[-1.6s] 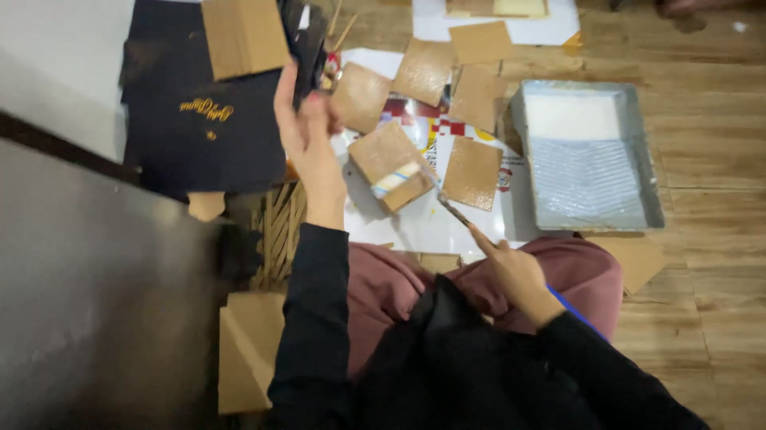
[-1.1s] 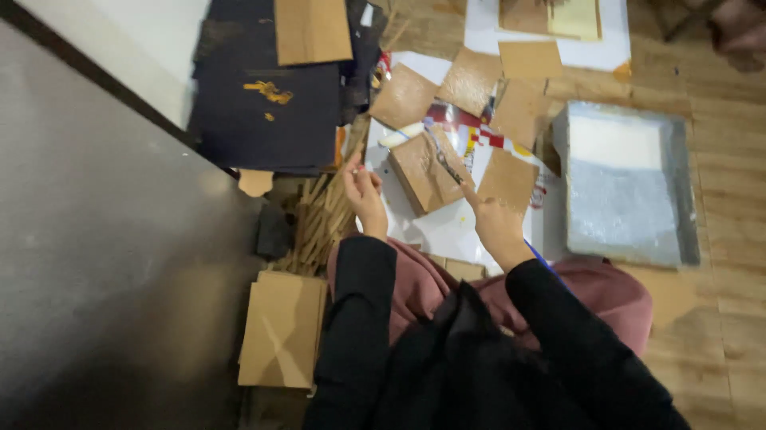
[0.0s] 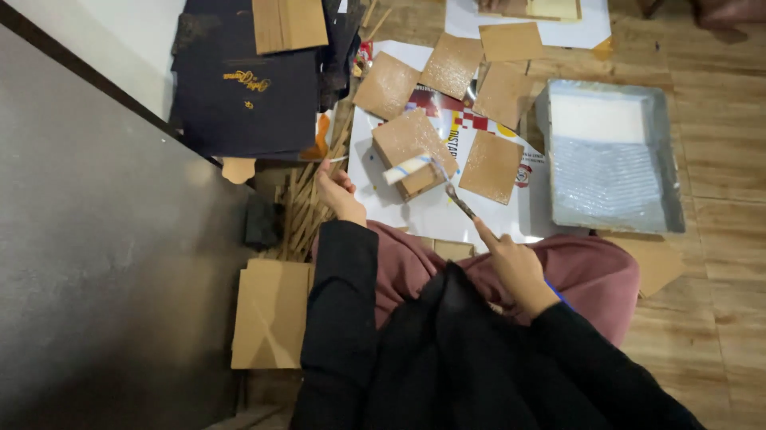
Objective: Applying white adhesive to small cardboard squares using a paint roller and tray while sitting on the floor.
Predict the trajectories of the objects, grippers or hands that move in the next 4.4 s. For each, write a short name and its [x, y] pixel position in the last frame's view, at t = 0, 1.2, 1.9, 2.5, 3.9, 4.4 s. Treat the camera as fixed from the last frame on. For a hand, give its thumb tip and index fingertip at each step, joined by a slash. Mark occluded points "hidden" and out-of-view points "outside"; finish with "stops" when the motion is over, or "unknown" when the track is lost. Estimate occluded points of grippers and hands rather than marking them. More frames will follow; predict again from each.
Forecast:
paint roller with blue handle: [470, 215] [531, 243] [470, 152] [580, 229] [629, 239] [629, 239]
glue-coated cardboard square: [414, 150] [414, 150] [414, 150] [414, 150] [410, 159] [420, 170]
left hand: [321, 170]/[326, 159] [342, 161]/[343, 156] [351, 161]/[350, 155] [357, 166]/[359, 158] [393, 180]/[388, 179] [393, 181]/[390, 182]
right hand: [502, 251]/[477, 222] [561, 275]/[538, 245] [494, 174]/[474, 149] [611, 283]/[598, 237] [456, 178]/[452, 172] [463, 191]/[462, 191]

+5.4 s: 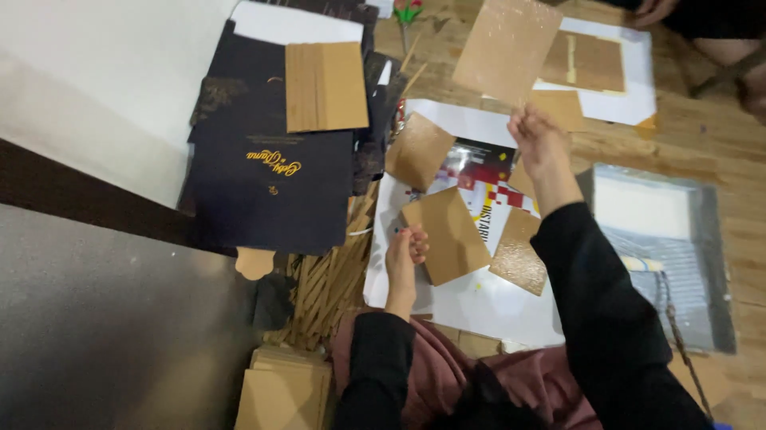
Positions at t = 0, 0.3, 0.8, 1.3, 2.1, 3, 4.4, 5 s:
paint roller with blue handle: [676, 334] [676, 334] [687, 360] [700, 356] [682, 324] stops
glue-coated cardboard square: [506, 48] [439, 80] stops
plain cardboard square: [558, 110] [558, 110] [558, 110] [558, 110] [558, 110] [558, 110] [558, 110] [451, 146]
bundle of thin cardboard strips: hidden hidden hidden hidden hidden hidden [392, 239] [327, 265]
left hand: [403, 230]/[417, 227] [398, 225]/[411, 223] [420, 250]/[423, 245] [448, 297]/[439, 307] [444, 327]/[442, 326] [348, 287]/[311, 265] [402, 264]/[410, 258] [308, 291]/[304, 274]
right hand: [533, 115]/[531, 110] [508, 161]/[505, 154] [726, 413]/[751, 411] [735, 414]/[722, 409] [586, 362]/[583, 348] [659, 365]/[655, 351] [487, 250]/[482, 258] [464, 166]/[497, 126]

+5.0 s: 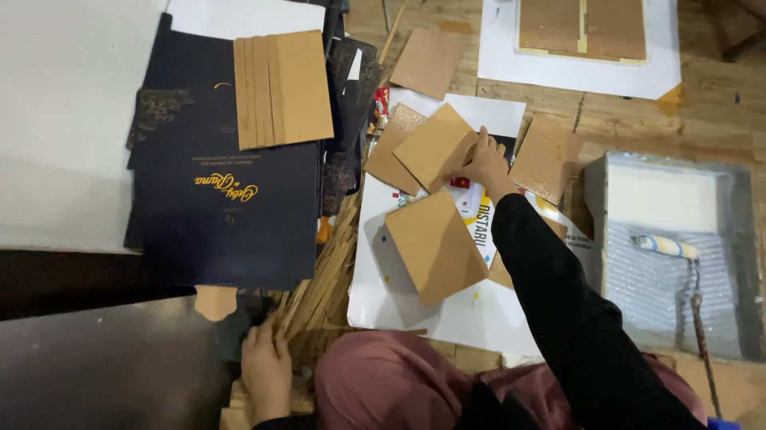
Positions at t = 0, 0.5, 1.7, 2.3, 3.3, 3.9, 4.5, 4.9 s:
plain cardboard square: [437, 147] [462, 132] [431, 237] stops
bundle of thin cardboard strips: [299, 305] [301, 307] hidden [301, 292] [399, 282] [371, 277] [379, 267] [388, 267]
thin cardboard strip: hidden hidden hidden hidden hidden [441, 243] [421, 255] [412, 271]
left hand: [279, 337]/[274, 317] [289, 330]/[278, 308] [397, 269]/[366, 252] [297, 317]/[285, 303] [413, 302]/[416, 306] [387, 283]/[392, 292] [394, 283]/[401, 283] [406, 281]/[404, 277]
right hand: [448, 176]/[484, 128] [505, 128]/[505, 125] [483, 261]/[509, 236] [497, 409]/[491, 387] [413, 288]/[416, 286] [441, 275]/[449, 267] [438, 284]/[442, 275] [434, 287]/[434, 281]

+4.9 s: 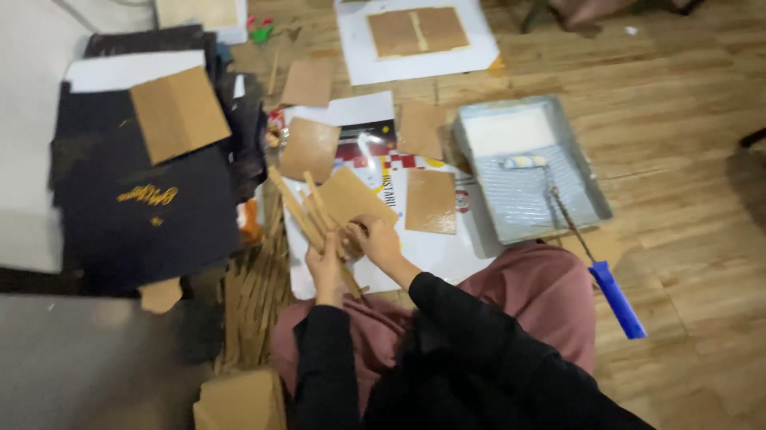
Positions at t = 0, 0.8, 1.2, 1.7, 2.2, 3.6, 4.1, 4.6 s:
thin cardboard strip: [321, 205] [372, 157] [356, 165] [339, 207] [330, 215] [338, 218] hidden hidden
left hand: [330, 231]/[329, 231] [315, 226]/[329, 229] [325, 223]/[323, 226] [330, 226]/[325, 227] [333, 231]/[326, 227] [317, 234]/[325, 231] [317, 226]/[334, 228] [339, 228]/[335, 221]
right hand: [352, 228]/[352, 225] [376, 178]/[364, 175] [365, 179]/[362, 184] [351, 212]/[354, 208] [344, 220]/[342, 217] [356, 225]/[354, 218] [352, 224]/[351, 218] [346, 227]/[353, 225]

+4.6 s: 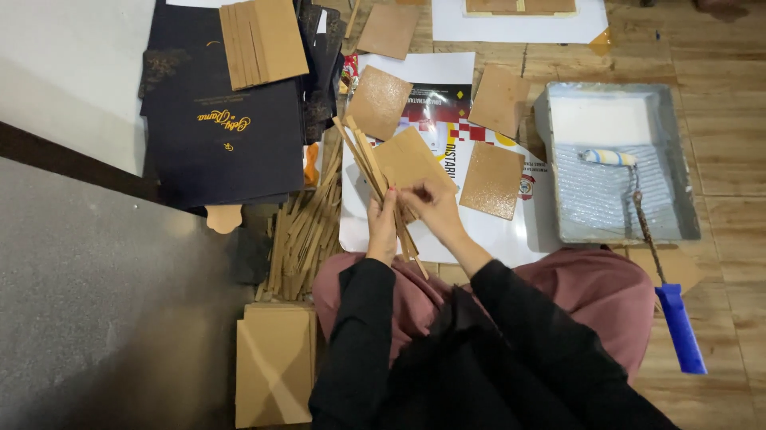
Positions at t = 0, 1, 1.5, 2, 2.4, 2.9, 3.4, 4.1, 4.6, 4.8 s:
bundle of thin cardboard strips: [378, 188] [368, 189] [328, 200] [331, 202] [340, 204] [349, 195] [354, 195] [343, 201] [346, 195] [345, 194]
thin cardboard strip: hidden hidden hidden [371, 217] [408, 174] [396, 179] hidden hidden hidden hidden
thin cardboard strip: hidden hidden hidden hidden hidden hidden hidden [410, 158] [398, 170] [397, 170]
left hand: [391, 191]/[386, 182] [375, 200]/[381, 186] [343, 215]/[351, 204] [354, 216]/[346, 211] [359, 213]/[350, 207] [363, 203]/[360, 200] [371, 206]/[366, 203] [361, 202]/[361, 203] stops
right hand: [400, 191]/[406, 191] [392, 225]/[397, 214] [369, 232]/[367, 225] [378, 226]/[381, 224] [415, 183]/[419, 178] [402, 181]/[405, 178] [372, 186]/[374, 184] [409, 153]/[413, 149] [399, 165]/[399, 159] [401, 164]/[401, 160]

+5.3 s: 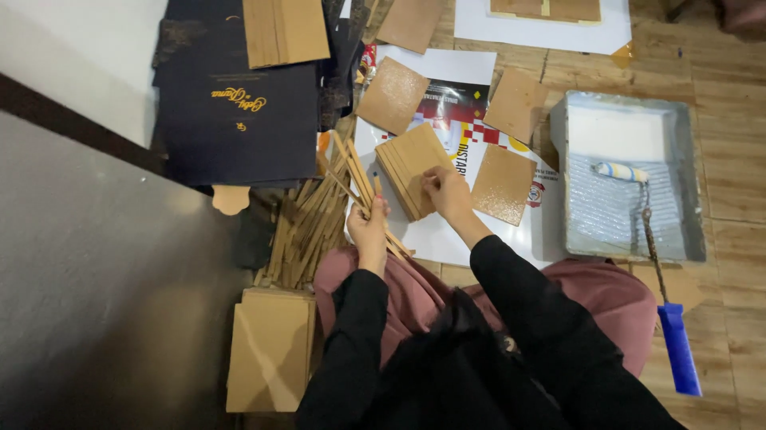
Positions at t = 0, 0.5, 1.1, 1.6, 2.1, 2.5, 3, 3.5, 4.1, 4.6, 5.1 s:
bundle of thin cardboard strips: [361, 191] [361, 186] [342, 194] [349, 195] [356, 186] [355, 184] [288, 230] [248, 235] [257, 238] [278, 247] [278, 247]
thin cardboard strip: hidden hidden [353, 175] [440, 150] [420, 165] [414, 166] hidden hidden hidden hidden hidden
left hand: [378, 198]/[376, 200] [378, 198]/[376, 196] [357, 202]/[355, 190] [361, 201]/[372, 198] [372, 191]/[383, 190] [369, 190]/[381, 188] [304, 232]/[300, 214] [260, 250]/[262, 237] [263, 242]/[265, 233] [365, 233]/[332, 209] [412, 226]/[396, 191]
right hand: [427, 188]/[425, 176] [384, 182]/[386, 181] [360, 188]/[361, 184] [448, 162]/[451, 163] [428, 174]/[429, 168] [425, 176]/[422, 169] [439, 180]/[433, 173] [432, 222]/[433, 197] [431, 223]/[430, 197] [439, 218]/[434, 196] [439, 220]/[440, 202]

